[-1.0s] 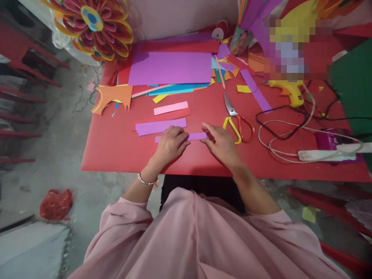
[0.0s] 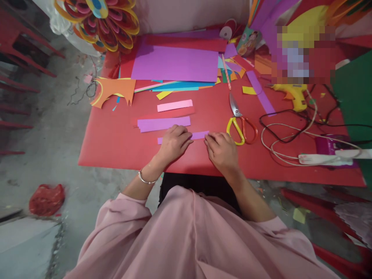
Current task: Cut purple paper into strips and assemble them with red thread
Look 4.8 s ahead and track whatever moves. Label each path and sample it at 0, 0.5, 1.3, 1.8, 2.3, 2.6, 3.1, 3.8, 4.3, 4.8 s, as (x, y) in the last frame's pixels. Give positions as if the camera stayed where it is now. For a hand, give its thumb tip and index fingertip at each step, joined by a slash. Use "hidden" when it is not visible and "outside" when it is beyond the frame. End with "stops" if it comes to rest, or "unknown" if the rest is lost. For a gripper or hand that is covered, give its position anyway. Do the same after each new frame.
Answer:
purple paper strip: (193, 136) (189, 136) (182, 138) (183, 139) (182, 139) (182, 140) (185, 139) (164, 118) stops
left hand: (194, 140)/(191, 138) (189, 145)/(190, 139) (176, 142)/(173, 136) (174, 143)/(173, 138) (174, 143)/(173, 138) (171, 144)/(171, 138) (172, 143)/(172, 137) (162, 134)/(162, 126) stops
right hand: (206, 142)/(202, 136) (203, 146)/(203, 137) (204, 146)/(202, 139) (204, 147)/(201, 139) (203, 146)/(202, 139) (203, 147)/(202, 139) (201, 139)/(205, 135) (183, 123)/(184, 113) (185, 123)/(186, 115) (187, 117)/(188, 119)

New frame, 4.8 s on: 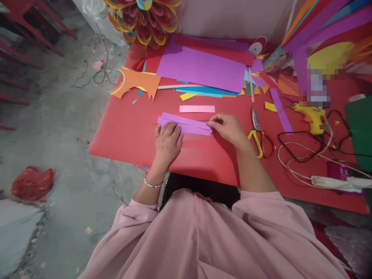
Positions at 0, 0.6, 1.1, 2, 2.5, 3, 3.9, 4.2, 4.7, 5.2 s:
purple paper strip: (186, 121) (194, 112) (205, 142) (206, 143) (207, 143) (208, 142) (203, 142) stops
left hand: (182, 135)/(183, 129) (182, 135)/(183, 130) (205, 151)/(203, 144) (202, 148)/(205, 144) (205, 149)/(206, 143) (207, 149)/(206, 142) (193, 154)/(191, 144) (188, 154)/(186, 146) (185, 153)/(183, 146) (185, 153)/(182, 146)
right hand: (210, 123)/(210, 125) (217, 121)/(218, 124) (224, 140)/(223, 139) (225, 153)/(226, 144) (233, 156)/(229, 145) (231, 154)/(226, 143) (217, 157)/(214, 144) (216, 156)/(213, 145) stops

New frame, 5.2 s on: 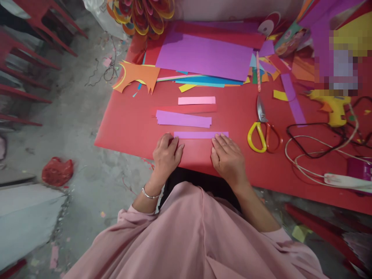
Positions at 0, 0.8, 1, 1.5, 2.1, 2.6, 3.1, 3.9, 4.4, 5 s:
left hand: (182, 145)/(180, 139) (182, 145)/(179, 138) (182, 145)/(180, 138) (182, 145)/(180, 139) (181, 145)/(180, 139) (182, 144)/(180, 139) (181, 144)/(180, 139) (178, 144)/(179, 140) (173, 144)/(177, 136) (177, 144)/(180, 138)

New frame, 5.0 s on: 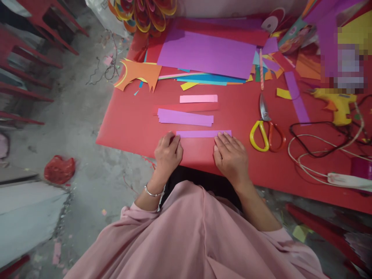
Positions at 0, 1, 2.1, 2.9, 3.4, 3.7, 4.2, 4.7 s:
purple paper strip: (203, 134) (200, 133) (203, 133) (200, 136) (200, 137) (201, 136) (194, 135) (193, 134)
left hand: (178, 143)/(181, 136) (179, 142)/(181, 136) (202, 141)/(203, 143) (223, 134)/(217, 140) (220, 134)/(223, 139) (219, 134)/(221, 139) (220, 135)/(221, 142) (221, 136)/(222, 142)
right hand: (216, 147)/(213, 137) (216, 147)/(212, 137) (216, 147)/(213, 138) (219, 147)/(212, 138) (232, 124)/(224, 119) (212, 98)/(210, 96) (220, 116)/(216, 113) (221, 112)/(218, 111)

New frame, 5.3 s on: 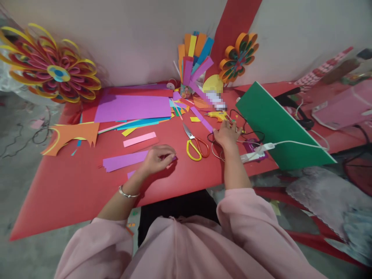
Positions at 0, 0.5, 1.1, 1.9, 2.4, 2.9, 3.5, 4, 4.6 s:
scissors with yellow and red handles: (191, 139) (191, 139) (191, 139) (189, 137) (187, 131) (191, 134) stops
left hand: (175, 155)/(175, 160) (190, 142)/(192, 146) (179, 140)/(182, 142) (169, 139)/(171, 144) (168, 139)/(170, 144) (164, 137)/(167, 140) (162, 136)/(165, 139) (154, 139)/(156, 139) (156, 148)/(159, 148)
right hand: (215, 128)/(225, 120) (213, 126)/(224, 119) (187, 133)/(188, 131) (186, 139)/(188, 133) (189, 131)/(185, 128) (176, 124)/(178, 120) (173, 117)/(177, 111) (165, 122)/(164, 118) (162, 129)/(161, 126)

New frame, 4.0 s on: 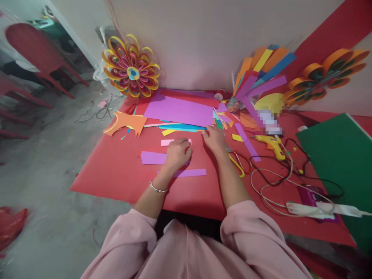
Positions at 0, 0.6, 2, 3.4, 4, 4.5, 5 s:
spool of red thread: (219, 96) (219, 96) (219, 96) (219, 96) (221, 94) (207, 97) (206, 138)
left hand: (190, 147)/(192, 147) (191, 157)/(192, 157) (190, 157)/(190, 159) (200, 126)/(201, 127) (223, 96)/(219, 93) (199, 95)/(207, 99) (200, 143)/(200, 135)
right hand: (205, 132)/(205, 127) (200, 139)/(199, 135) (200, 139)/(197, 138) (209, 119)/(208, 116) (220, 104)/(217, 106) (218, 116)/(222, 95) (199, 153)/(210, 128)

